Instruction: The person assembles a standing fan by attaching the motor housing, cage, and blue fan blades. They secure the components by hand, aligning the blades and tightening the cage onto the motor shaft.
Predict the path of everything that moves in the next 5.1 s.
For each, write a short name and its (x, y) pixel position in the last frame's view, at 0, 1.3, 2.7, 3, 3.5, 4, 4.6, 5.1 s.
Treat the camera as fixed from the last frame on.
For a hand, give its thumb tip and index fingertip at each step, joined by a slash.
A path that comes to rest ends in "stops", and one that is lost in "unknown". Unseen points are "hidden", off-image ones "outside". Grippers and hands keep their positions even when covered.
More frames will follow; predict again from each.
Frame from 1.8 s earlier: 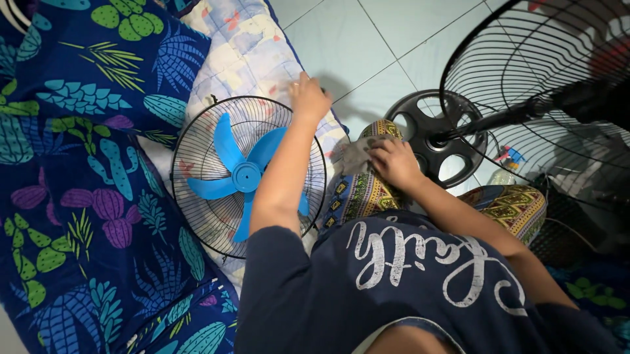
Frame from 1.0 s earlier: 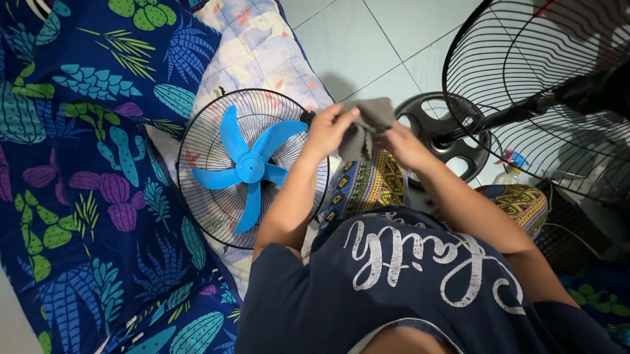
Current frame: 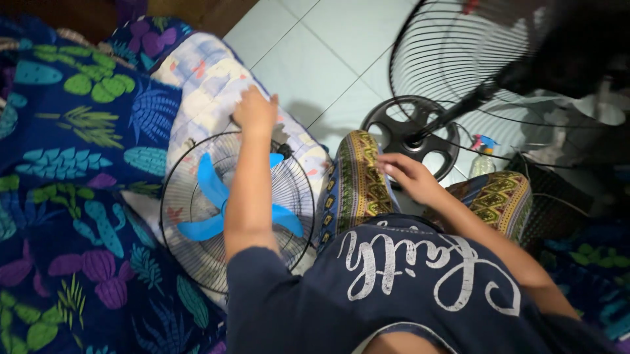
gray cleaning cloth: (276, 130) (226, 72) stops
black wire rear fan cage: (517, 64) (580, 40) outside outside outside outside outside outside
black standing fan with motor housing: (561, 54) (592, 22) outside outside outside outside outside outside
left hand: (276, 97)/(253, 91) (453, 119)/(466, 102) (402, 132)/(392, 148) (348, 90)/(327, 61) (319, 45)/(322, 55) (305, 44)/(316, 61) (310, 54)/(312, 50) (319, 47)/(323, 65)
right hand: (386, 169)/(378, 160) (436, 104)/(443, 93) (434, 167)/(428, 162) (475, 154)/(468, 156) (534, 125)/(523, 119) (534, 118)/(512, 122) (523, 124)/(515, 120) (536, 118)/(521, 118)

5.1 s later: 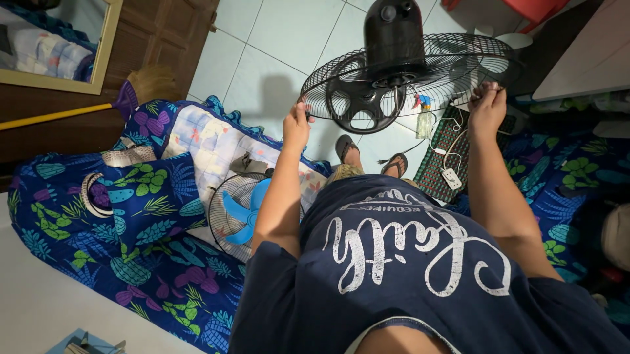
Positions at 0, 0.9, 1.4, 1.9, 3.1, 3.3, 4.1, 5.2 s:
black plastic ring nut: (308, 116) hidden hidden hidden hidden hidden (383, 123) (406, 119)
black wire rear fan cage: (406, 79) (403, 75) (412, 74) (413, 70) (411, 65) (412, 68) (441, 73) (441, 73)
black standing fan with motor housing: (394, 39) (396, 37) (401, 34) (402, 34) (396, 35) (397, 37) (421, 35) (421, 35)
left hand: (301, 102)/(309, 107) (299, 93)/(301, 85) (304, 91)/(302, 81) (304, 93)/(303, 84) (301, 99)/(303, 92) (301, 104)/(297, 92) (361, 96)/(389, 96) (391, 115)/(397, 112)
right hand: (496, 82)/(486, 84) (479, 92)/(470, 91) (471, 90)/(471, 83) (474, 85)/(475, 80) (485, 75)/(494, 67) (482, 78)/(496, 67) (384, 145)/(399, 113) (422, 124)/(416, 120)

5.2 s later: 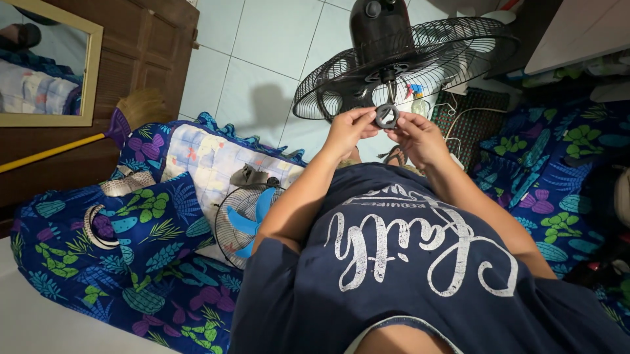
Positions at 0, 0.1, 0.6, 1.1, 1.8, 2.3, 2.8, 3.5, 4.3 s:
black plastic ring nut: (387, 116) (388, 114) (390, 115) (389, 120) (396, 107) (401, 99) (402, 94) (392, 96) (401, 94)
left hand: (372, 115)/(377, 111) (371, 113)/(378, 110) (375, 117)/(378, 108) (384, 126)/(384, 116) (383, 106)/(383, 92) (386, 92)/(391, 96) (389, 91)/(391, 97) (374, 98)/(376, 101) (383, 90)/(388, 90)
right hand: (403, 120)/(397, 117) (404, 119)/(397, 113) (407, 117)/(402, 115) (401, 114)/(395, 118) (400, 105)/(400, 101) (401, 101)/(403, 97) (402, 93)/(406, 93) (393, 94)/(400, 96) (390, 96)/(414, 90)

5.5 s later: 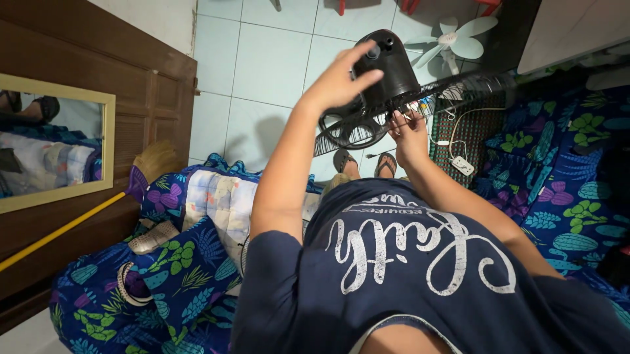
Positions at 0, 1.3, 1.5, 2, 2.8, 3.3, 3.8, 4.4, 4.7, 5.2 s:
black wire rear fan cage: (408, 108) (408, 91) stops
black standing fan with motor housing: (386, 67) (382, 58) (381, 58) (383, 57) stops
left hand: (381, 74)/(374, 39) (383, 102)/(418, 60) (388, 102)/(422, 58) (395, 92)/(422, 58) (397, 91)/(425, 56) (398, 91)/(427, 57) (406, 91)/(427, 57) (405, 96)/(425, 58) (394, 96)/(426, 57) (399, 95)/(427, 59)
right hand: (397, 115)/(406, 113) (390, 112)/(407, 99) (388, 113)/(405, 99) (389, 112)/(408, 103) (385, 114)/(408, 105) (392, 111)/(409, 105) (388, 110)/(409, 102) (408, 104)/(410, 108) (399, 110)/(409, 107) (406, 108)/(411, 108)

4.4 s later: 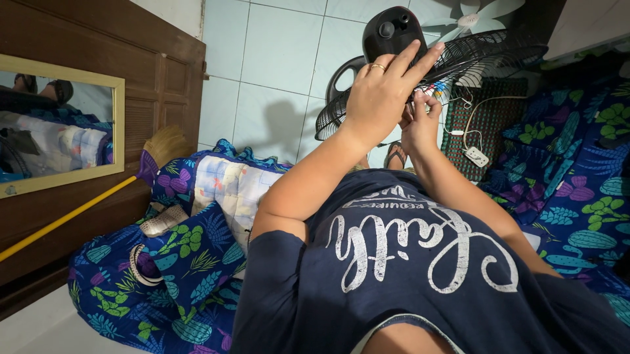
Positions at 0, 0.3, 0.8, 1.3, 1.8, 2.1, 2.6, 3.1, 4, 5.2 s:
left hand: (415, 87)/(439, 46) (404, 87)/(440, 45) (409, 86)/(440, 47) (411, 90)/(438, 48) (404, 85)/(435, 46) (406, 82)/(438, 45) (404, 85)/(439, 46) (399, 88)/(437, 47) (401, 80)/(432, 43) (398, 86)/(432, 46)
right hand: (419, 94)/(420, 98) (409, 101)/(420, 98) (417, 98)/(422, 99) (416, 100)/(413, 104) (427, 94)/(410, 105) (395, 110)/(423, 93) (421, 97)/(419, 101) (398, 110)/(418, 93) (394, 103)/(411, 89) (416, 101)/(406, 105)

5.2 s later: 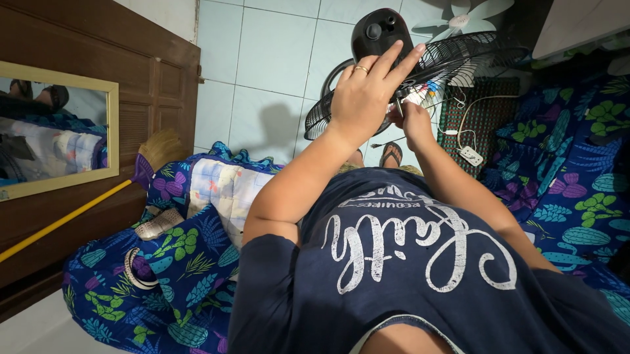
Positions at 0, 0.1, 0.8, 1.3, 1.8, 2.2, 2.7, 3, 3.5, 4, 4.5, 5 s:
right hand: (408, 103)/(398, 107) (408, 103)/(405, 102) (405, 99)/(400, 101) (382, 107)/(406, 89) (394, 98)/(412, 89) (404, 103)/(407, 96) (384, 106)/(404, 87) (405, 96)/(403, 104) (384, 103)/(407, 90) (410, 92)/(409, 97) (405, 87)/(409, 93) (405, 89)/(408, 95)

